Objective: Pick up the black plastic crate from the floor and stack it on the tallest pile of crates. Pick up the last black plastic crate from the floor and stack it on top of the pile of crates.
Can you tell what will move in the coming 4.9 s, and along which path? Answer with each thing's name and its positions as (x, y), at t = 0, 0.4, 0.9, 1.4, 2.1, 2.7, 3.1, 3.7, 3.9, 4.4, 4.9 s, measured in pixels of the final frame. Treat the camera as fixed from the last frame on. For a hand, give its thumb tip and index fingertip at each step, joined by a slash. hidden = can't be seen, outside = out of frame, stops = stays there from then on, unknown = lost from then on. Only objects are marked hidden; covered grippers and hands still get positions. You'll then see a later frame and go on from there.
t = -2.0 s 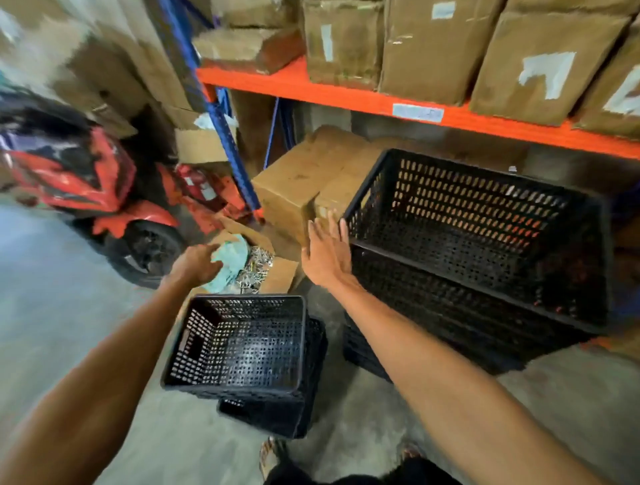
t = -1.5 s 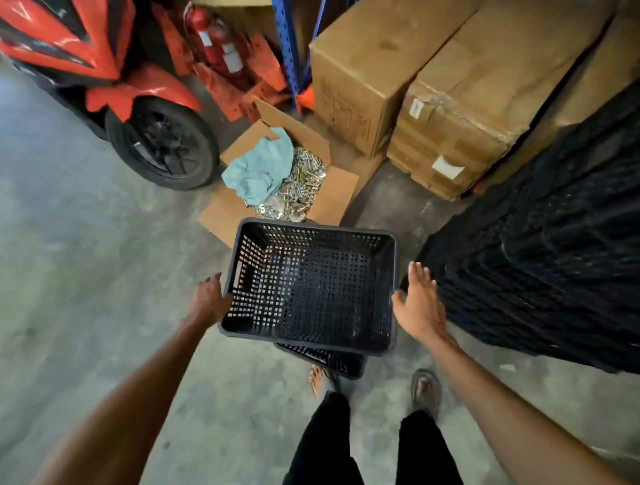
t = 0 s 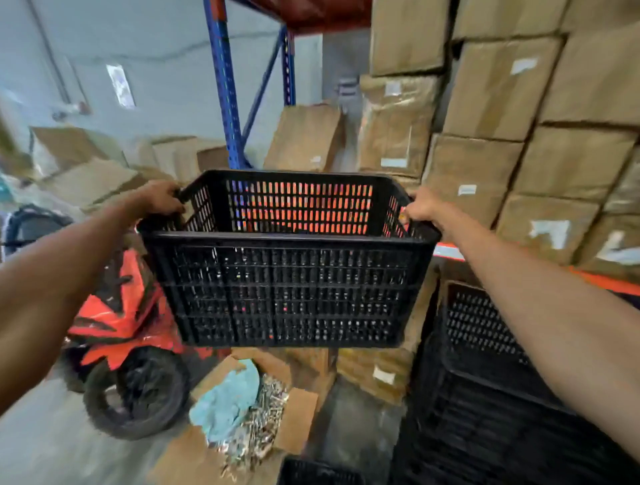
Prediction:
black perforated plastic crate: (290, 258) (432, 240) (599, 299) (639, 320) outside outside outside outside stops
left hand: (181, 217)/(182, 212) (320, 182)/(318, 180) (450, 230)/(444, 227) (480, 238)/(473, 230) (481, 240)/(473, 237) (479, 248)/(481, 213) (469, 247)/(474, 214) (470, 225)/(457, 204) (382, 219)/(374, 205) (241, 400)/(234, 391) outside
right hand: (403, 220)/(403, 211) (582, 216)/(580, 200) outside outside outside outside outside (625, 230)/(634, 214) (492, 197)/(495, 188) (318, 357)/(319, 338) (327, 463)/(324, 441)

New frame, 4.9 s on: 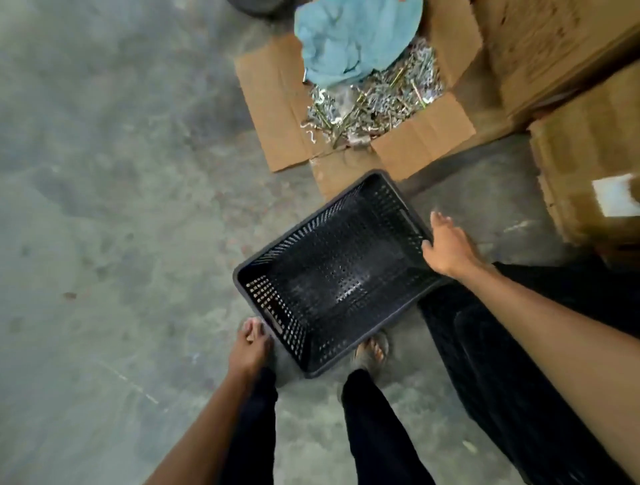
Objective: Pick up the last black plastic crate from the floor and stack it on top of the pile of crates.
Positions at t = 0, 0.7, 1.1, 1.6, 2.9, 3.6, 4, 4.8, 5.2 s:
black perforated plastic crate: (338, 272) (344, 261) (311, 110) hidden hidden hidden hidden hidden hidden
left hand: (266, 333)/(269, 333) (263, 317)/(266, 307) (47, 121)/(53, 73) unknown
right hand: (422, 239)/(439, 209) (418, 217)/(423, 218) (622, 61)/outside unknown

